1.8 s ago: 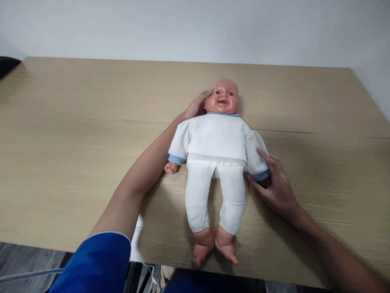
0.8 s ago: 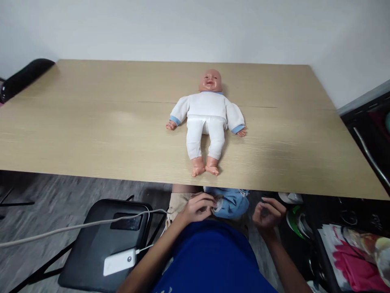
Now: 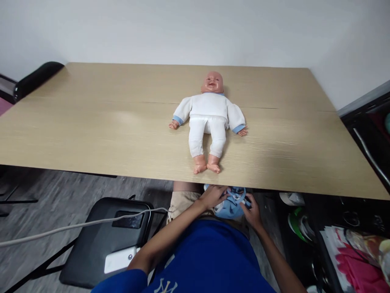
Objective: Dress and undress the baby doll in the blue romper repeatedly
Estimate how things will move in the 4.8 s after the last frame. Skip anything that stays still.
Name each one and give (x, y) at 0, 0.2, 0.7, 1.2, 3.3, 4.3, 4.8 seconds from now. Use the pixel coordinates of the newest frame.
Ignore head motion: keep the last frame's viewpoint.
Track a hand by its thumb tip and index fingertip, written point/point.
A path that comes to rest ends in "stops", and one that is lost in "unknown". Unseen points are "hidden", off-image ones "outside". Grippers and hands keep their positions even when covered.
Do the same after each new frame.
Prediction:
blue romper with elephant bib: (232, 204) (227, 205) (214, 196) (206, 136) (220, 100) (224, 110) (215, 147)
left hand: (229, 196)/(228, 194) (218, 207)/(216, 206) (212, 175)/(209, 175) (173, 73)/(164, 85) (205, 96)/(196, 95) (208, 73)/(209, 100) (206, 154)/(204, 154)
right hand: (238, 200)/(240, 196) (230, 208)/(229, 201) (220, 185)/(215, 173) (226, 101)/(233, 119) (218, 97)/(212, 99) unknown

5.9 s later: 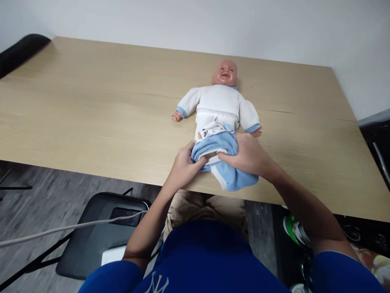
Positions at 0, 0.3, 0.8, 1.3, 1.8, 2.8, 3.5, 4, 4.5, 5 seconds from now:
blue romper with elephant bib: (221, 155) (212, 166) (210, 169) (211, 167) (211, 153) (222, 150) (227, 153) (228, 150) (230, 150) (229, 142)
left hand: (208, 155)/(206, 152) (198, 168)/(194, 164) (200, 169)/(195, 172) (197, 170)/(197, 164) (194, 152)/(192, 145) (223, 148)/(215, 135) (225, 161)/(220, 153) (233, 147)/(236, 145) (229, 154)/(222, 151) (223, 152)/(227, 144)
right hand: (214, 152)/(222, 150) (205, 166)/(210, 160) (208, 170)/(209, 161) (207, 168)/(209, 158) (208, 162)/(208, 151) (230, 148)/(232, 138) (235, 162)/(235, 159) (237, 162)/(232, 159) (243, 161)/(231, 155) (248, 160)/(235, 145)

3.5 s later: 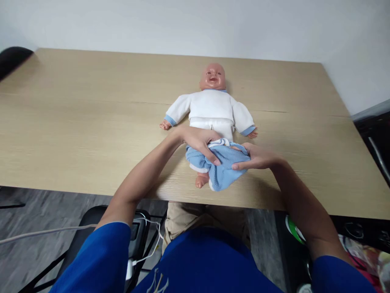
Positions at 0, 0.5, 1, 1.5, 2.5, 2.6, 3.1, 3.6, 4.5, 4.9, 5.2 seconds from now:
blue romper with elephant bib: (221, 161) (221, 158) (223, 158) (222, 149) (227, 171) (227, 171) (226, 168) (224, 160) (210, 145) (209, 144) (210, 137)
left hand: (218, 171)/(213, 161) (226, 155)/(230, 151) (222, 164)/(215, 159) (216, 161)/(221, 152) (218, 167)/(229, 154) (218, 167)/(229, 154) (226, 167)/(234, 148) (221, 169)/(218, 156) (195, 133)/(189, 136) (194, 130)/(187, 133) (196, 116)/(192, 119)
right hand: (230, 170)/(231, 166) (232, 170)/(227, 166) (238, 169)/(225, 161) (242, 169)/(229, 152) (235, 181)/(240, 177) (233, 181)/(238, 175) (232, 174)/(236, 169) (231, 171)/(237, 160) (232, 133)/(229, 134) (233, 134)/(234, 139) (231, 118)/(236, 123)

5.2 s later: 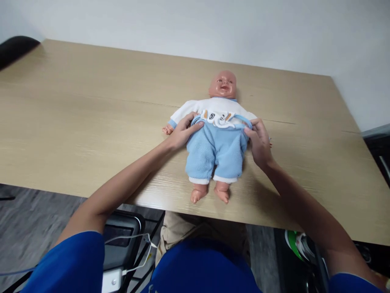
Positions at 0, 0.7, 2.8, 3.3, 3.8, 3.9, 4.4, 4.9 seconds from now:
left hand: (205, 123)/(199, 125) (194, 138)/(193, 133) (195, 138)/(192, 132) (195, 133)/(192, 132) unknown
right hand: (241, 127)/(245, 132) (243, 133)/(240, 135) (237, 154)/(240, 139) (239, 136)/(242, 139) unknown

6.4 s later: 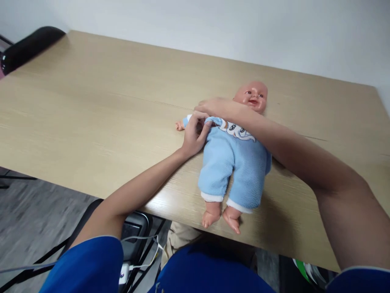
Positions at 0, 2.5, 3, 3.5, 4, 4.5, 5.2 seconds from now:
left hand: (211, 120)/(209, 121) (217, 107)/(215, 111) unknown
right hand: (198, 119)/(201, 110) (236, 112)/(240, 111) (235, 113)/(242, 111) (235, 112)/(244, 112) (236, 115)/(246, 116) (268, 138)/(269, 139) (288, 154)/(299, 143)

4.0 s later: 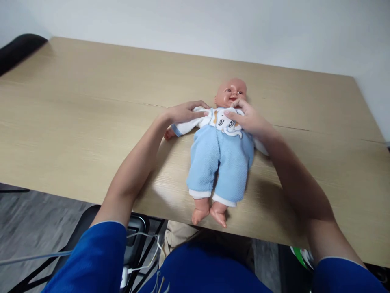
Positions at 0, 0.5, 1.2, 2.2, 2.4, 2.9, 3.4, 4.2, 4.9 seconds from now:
left hand: (209, 115)/(209, 112) (190, 118)/(183, 120) (254, 124)/(254, 122) (254, 120)/(246, 123) (252, 120)/(248, 121) (247, 115)/(244, 113) (242, 112)/(246, 107) (250, 118)/(249, 113) (258, 141)/(246, 139)
right hand: (220, 111)/(231, 112) (253, 132)/(256, 133) (272, 146)/(283, 135) (263, 129)/(260, 135) unknown

